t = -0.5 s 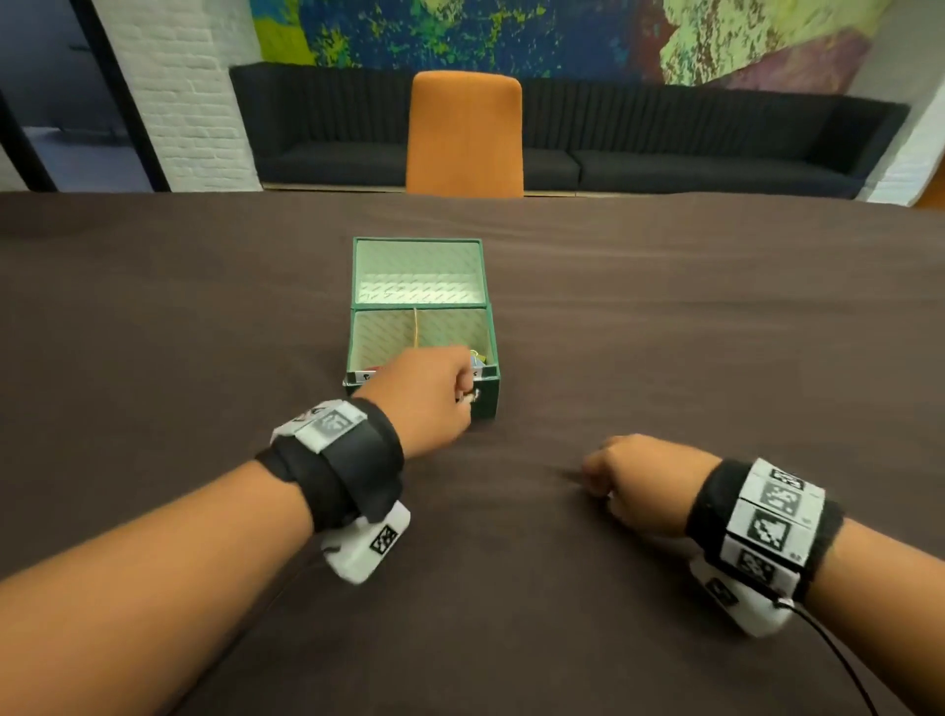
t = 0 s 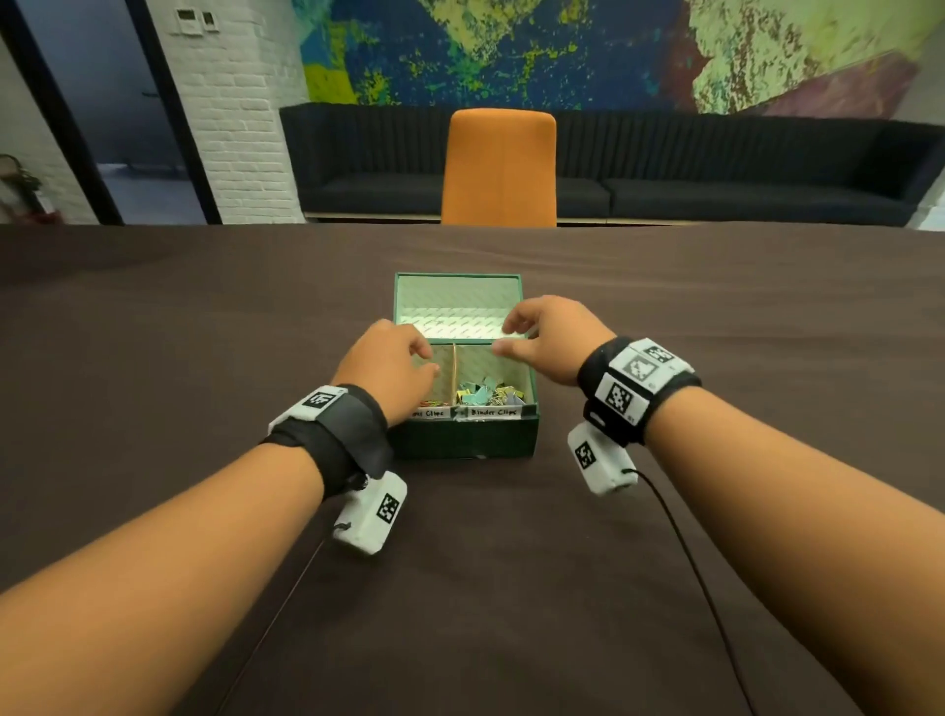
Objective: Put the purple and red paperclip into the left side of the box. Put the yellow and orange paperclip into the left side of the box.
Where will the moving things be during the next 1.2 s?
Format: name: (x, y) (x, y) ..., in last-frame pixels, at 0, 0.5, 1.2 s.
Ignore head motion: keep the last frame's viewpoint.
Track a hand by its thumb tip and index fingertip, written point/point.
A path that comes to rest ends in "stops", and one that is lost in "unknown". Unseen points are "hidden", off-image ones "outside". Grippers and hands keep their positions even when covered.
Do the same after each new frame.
left hand: (439, 362)/(430, 358) (419, 378)/(404, 356) (433, 365)/(393, 326)
right hand: (490, 347)/(503, 335) (538, 241)/(513, 285) (520, 403)/(521, 348)

